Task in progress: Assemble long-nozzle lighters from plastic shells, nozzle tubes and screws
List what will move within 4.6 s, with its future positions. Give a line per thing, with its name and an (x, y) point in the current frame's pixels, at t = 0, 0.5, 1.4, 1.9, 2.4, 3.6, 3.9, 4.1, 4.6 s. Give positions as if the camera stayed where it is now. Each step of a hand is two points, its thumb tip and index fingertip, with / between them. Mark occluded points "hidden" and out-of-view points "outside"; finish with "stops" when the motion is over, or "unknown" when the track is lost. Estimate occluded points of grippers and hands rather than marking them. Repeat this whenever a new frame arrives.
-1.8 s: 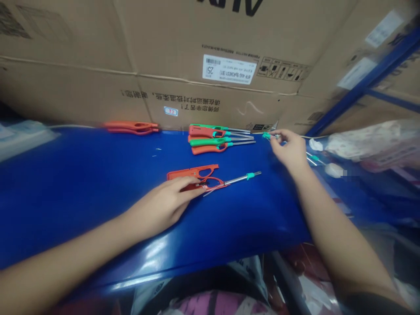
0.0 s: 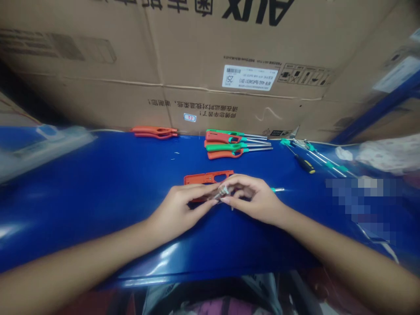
clear lighter gas tank: (220, 193) (199, 172) (192, 166) stops
green plastic trigger: hidden hidden (283, 142) (258, 153) (247, 185) (242, 177) stops
left hand: (217, 201)/(226, 189) (202, 177)/(207, 168) (188, 168)/(194, 164) (191, 167)/(197, 163) (212, 206)/(223, 197) (209, 203)/(224, 197) stops
right hand: (225, 199)/(223, 190) (290, 142)/(287, 137) (280, 137)/(283, 132) (258, 151)/(263, 153) (254, 179)/(245, 174) (250, 176)/(244, 174) (249, 175)/(246, 176) (249, 172)/(245, 170) (245, 170)/(249, 170)

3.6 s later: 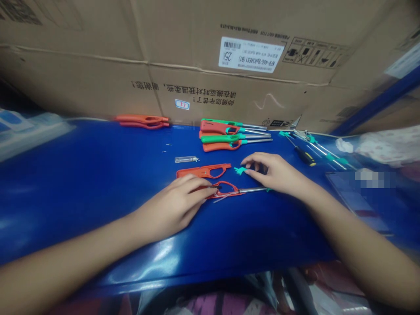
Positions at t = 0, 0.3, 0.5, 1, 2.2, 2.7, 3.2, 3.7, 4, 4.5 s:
orange lighter shell with metal nozzle: (215, 191) (215, 191) (215, 191) (215, 191) (209, 198) stops
green plastic trigger: (240, 171) (241, 171) (241, 171) (242, 170) (220, 193) stops
left hand: (204, 200)/(220, 193) (204, 200)/(220, 192) (204, 200)/(220, 193) (204, 200)/(220, 192) (205, 205)/(216, 196) (204, 204)/(216, 195) (205, 205)/(216, 193) (202, 208)/(224, 199) (201, 209)/(223, 198) (204, 209)/(224, 202)
right hand: (248, 170)/(242, 167) (247, 168)/(243, 170) (247, 166)/(243, 164) (243, 164)/(248, 163) (230, 195)/(231, 198) (229, 197)/(231, 200) (231, 199)/(229, 202) (237, 200)/(229, 201) (231, 201)/(230, 203) (237, 196)/(242, 198)

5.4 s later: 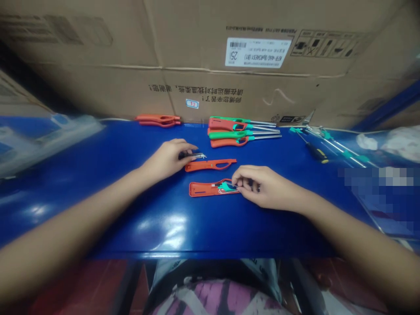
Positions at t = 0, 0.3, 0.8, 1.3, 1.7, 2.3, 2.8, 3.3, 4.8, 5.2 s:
clear lighter gas tank: (195, 157) (191, 155) (214, 184) (209, 185) stops
left hand: (194, 156)/(198, 151) (190, 156)/(192, 154) (213, 190)/(216, 187) (211, 191)/(218, 185) stops
right hand: (242, 188)/(235, 188) (243, 187)/(239, 189) (230, 184)/(228, 185) (229, 186)/(229, 190) (229, 188)/(228, 193) (229, 186)/(229, 192) stops

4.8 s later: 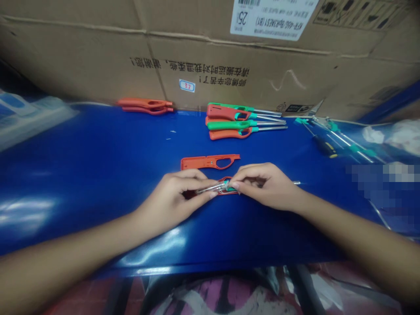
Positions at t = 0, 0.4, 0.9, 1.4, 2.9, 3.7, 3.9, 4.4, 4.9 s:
clear lighter gas tank: (211, 188) (210, 188) (210, 187) (212, 185) (211, 185) (203, 197) stops
left hand: (215, 195)/(225, 186) (216, 194)/(224, 187) (217, 192)/(223, 185) (219, 190)/(225, 182) (219, 190)/(226, 183) (205, 199)/(210, 198) (204, 200)/(210, 194) (204, 200)/(212, 197) (204, 199)/(211, 198)
right hand: (231, 185)/(231, 190) (231, 186)/(233, 193) (231, 185)/(230, 190) (231, 183)/(229, 185) (231, 182)/(230, 185) (236, 182)/(228, 180) (239, 185)/(231, 183) (241, 196)/(239, 195) (239, 194)/(233, 193)

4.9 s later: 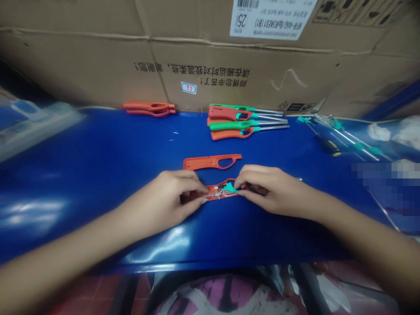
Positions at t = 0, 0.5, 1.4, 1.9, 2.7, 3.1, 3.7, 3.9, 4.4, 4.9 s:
orange lighter shell cover half: (212, 162) (212, 162) (212, 162) (212, 162) (212, 162) (212, 162) (212, 162) (214, 161) (221, 164) (223, 176)
left hand: (207, 198)/(214, 197) (208, 198)/(215, 195) (207, 196)/(216, 191) (208, 195)/(217, 192) (208, 195)/(214, 190) (211, 195)/(221, 186) (214, 210)/(230, 196) (213, 194)/(225, 180) (208, 177)/(216, 164) (207, 188)/(216, 171)
right hand: (241, 193)/(236, 192) (241, 205)/(221, 193) (242, 204)/(221, 190) (241, 204)/(219, 192) (245, 202)/(226, 191) (245, 193)/(229, 182) (252, 178)/(236, 172) (258, 169)/(236, 167) (250, 166)/(250, 165) (250, 172)/(244, 167)

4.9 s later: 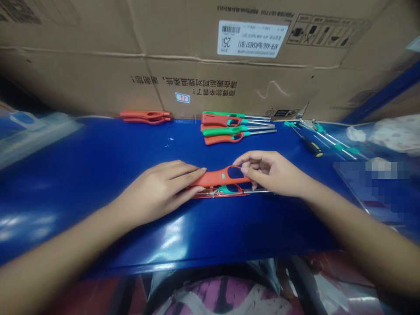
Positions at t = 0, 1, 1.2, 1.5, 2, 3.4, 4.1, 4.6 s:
orange lighter shell cover half: (215, 178) (215, 189) (215, 189) (215, 189) (213, 182) (211, 182) (205, 169) (204, 167)
orange lighter shell with metal nozzle: (215, 192) (215, 195) (215, 195) (214, 194) (213, 186) (211, 186) (206, 172) (206, 170)
green plastic trigger: (225, 190) (225, 190) (225, 190) (224, 186) hidden (228, 178) (219, 171) (212, 166)
left hand: (200, 189)/(207, 173) (197, 198)/(202, 189) (197, 199)/(202, 189) (196, 199)/(200, 190) (200, 194)/(203, 185) (206, 196)/(215, 182) (198, 181)/(203, 173) (194, 178)/(202, 166)
right hand: (238, 173)/(234, 168) (231, 198)/(224, 182) (230, 198)/(224, 183) (231, 197)/(224, 184) (236, 186)/(231, 181) (236, 185)/(234, 177) (249, 166)/(246, 151) (256, 161)/(253, 160)

